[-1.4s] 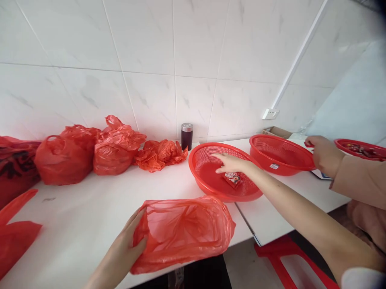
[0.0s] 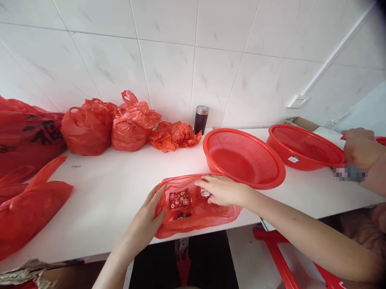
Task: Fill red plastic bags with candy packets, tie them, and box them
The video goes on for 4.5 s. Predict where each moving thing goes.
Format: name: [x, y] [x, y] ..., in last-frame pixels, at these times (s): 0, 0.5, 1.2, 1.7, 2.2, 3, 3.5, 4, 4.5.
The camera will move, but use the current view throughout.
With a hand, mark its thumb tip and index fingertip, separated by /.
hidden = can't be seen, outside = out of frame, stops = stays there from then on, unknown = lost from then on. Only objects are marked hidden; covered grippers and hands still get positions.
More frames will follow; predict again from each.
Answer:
red plastic bag: [194, 207] [193, 207] [190, 209] [180, 205] [170, 187] [133, 220] [143, 192] [158, 193] [152, 196]
left hand: [163, 207]/[167, 184] [162, 208]/[155, 187] [157, 208]/[161, 203] [147, 174]/[149, 171] [110, 140]/[112, 144] [179, 140]/[172, 159] [155, 136]/[162, 162] [155, 166]/[161, 168] [155, 165]/[171, 158]
right hand: [211, 200]/[195, 187] [234, 182]/[227, 179] [209, 200]/[202, 186] [228, 208]/[228, 196] [240, 153]/[230, 148] [153, 129]/[118, 97] [170, 150]/[164, 139] [174, 150]/[166, 142] [177, 154]/[179, 166]

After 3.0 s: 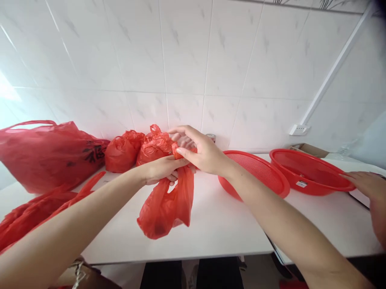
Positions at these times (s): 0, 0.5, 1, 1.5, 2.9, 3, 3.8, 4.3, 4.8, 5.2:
red plastic bag: [167, 206] [170, 193] [177, 198] [174, 198] [180, 205] [182, 202] [185, 201] [180, 198] [172, 181] [108, 209]
left hand: [194, 159]/[189, 171] [180, 156]/[182, 173] [176, 177]/[181, 178] [177, 176]/[187, 173] [168, 182]/[171, 190] [169, 184]/[168, 193] [166, 191]/[165, 196] [147, 187]/[149, 184] [169, 176]/[167, 178] [113, 190]/[109, 193]
right hand: [182, 152]/[168, 137] [188, 165]/[185, 158] [190, 167]/[184, 161] [193, 168]/[193, 177] [190, 189]/[191, 190] [195, 186]/[195, 188] [209, 185]/[207, 185] [210, 184]/[209, 185] [207, 183]/[210, 185] [205, 184]/[208, 186]

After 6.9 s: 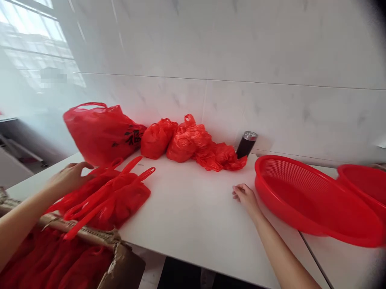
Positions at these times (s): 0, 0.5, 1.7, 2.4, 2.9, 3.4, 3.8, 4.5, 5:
red plastic bag: hidden [228, 160] [238, 246] [234, 232] [229, 228] [245, 221] [303, 251] hidden hidden
red plastic colander: [317, 199] [317, 199] [317, 199] [317, 199] [317, 199] [317, 199] [351, 203] outside outside
red plastic colander: [365, 185] [365, 185] [365, 185] [365, 185] [365, 185] outside outside [311, 217] [314, 204]
handful of small red candy packets: hidden hidden hidden hidden hidden outside outside [301, 219] [297, 209]
red and gold snack packet: hidden hidden hidden hidden hidden hidden outside [303, 244] [303, 225]
left hand: [96, 174]/[94, 170] [200, 192]/[202, 176] [236, 208]/[228, 204] [225, 225]/[234, 206] [207, 201]/[212, 195] [231, 195]/[237, 185] [276, 208]/[290, 192] unknown
right hand: [234, 184]/[235, 189] [240, 181]/[237, 179] [282, 258]/[273, 249] [258, 258]/[239, 227] outside outside outside [357, 279]/[360, 270] [303, 208]/[305, 192]

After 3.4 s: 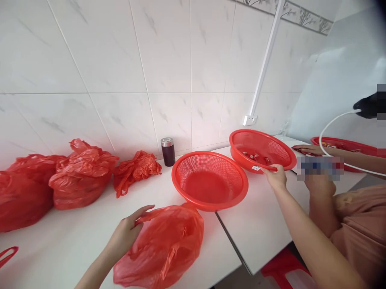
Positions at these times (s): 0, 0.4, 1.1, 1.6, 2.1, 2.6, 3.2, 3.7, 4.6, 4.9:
red plastic bag: [162, 245] [211, 237] hidden hidden outside [152, 288] [123, 285] outside outside [109, 288]
red plastic colander: [209, 181] [220, 180] [242, 178] stops
red plastic colander: [262, 152] [238, 148] [194, 210] [197, 199] stops
handful of small red candy packets: [256, 157] [233, 153] [201, 211] [201, 200] [202, 192] [169, 210] [150, 265] stops
red and gold snack packet: hidden [234, 165] [206, 233] [201, 217] [201, 217] [201, 217] [199, 202] [198, 193] [96, 285] [97, 284]
left hand: [140, 224]/[152, 206] [189, 208]/[197, 186] unknown
right hand: [261, 166]/[269, 166] [258, 179]/[265, 173] [230, 243]/[233, 231] [201, 199]/[205, 181] [195, 197]/[196, 191] [154, 215]/[155, 204] [149, 244]/[143, 229] [202, 207]/[201, 196] [118, 274]/[109, 263] [175, 256]/[174, 269]

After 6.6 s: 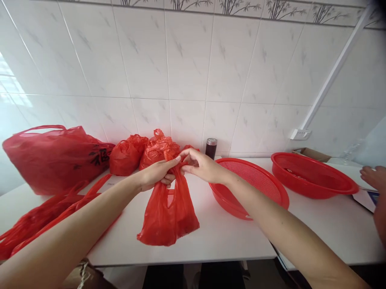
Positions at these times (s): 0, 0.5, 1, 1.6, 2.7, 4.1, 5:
red plastic bag: [168, 210] [175, 194] [172, 214] [177, 209] [183, 209] [120, 222] outside
left hand: [184, 159]/[183, 173] [174, 181]/[182, 183] [167, 189]/[178, 185] [168, 187]/[172, 196] [169, 197]/[169, 198] [126, 194]/[126, 201] outside
right hand: [183, 164]/[180, 157] [189, 168]/[183, 162] [191, 176]/[192, 183] [187, 189]/[188, 190] [194, 192]/[195, 193] [160, 185]/[166, 178] [123, 234]/[127, 234]

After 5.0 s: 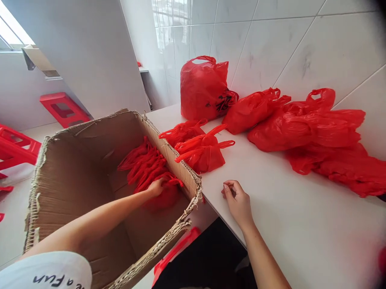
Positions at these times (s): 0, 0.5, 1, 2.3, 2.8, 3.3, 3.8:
red plastic bag: [204, 157] [204, 157] [204, 157] [145, 197] [158, 202] [168, 205] [168, 205]
right hand: [225, 185]/[224, 186] [226, 186]/[223, 187] [207, 204]/[200, 186] [207, 203]/[199, 186] stops

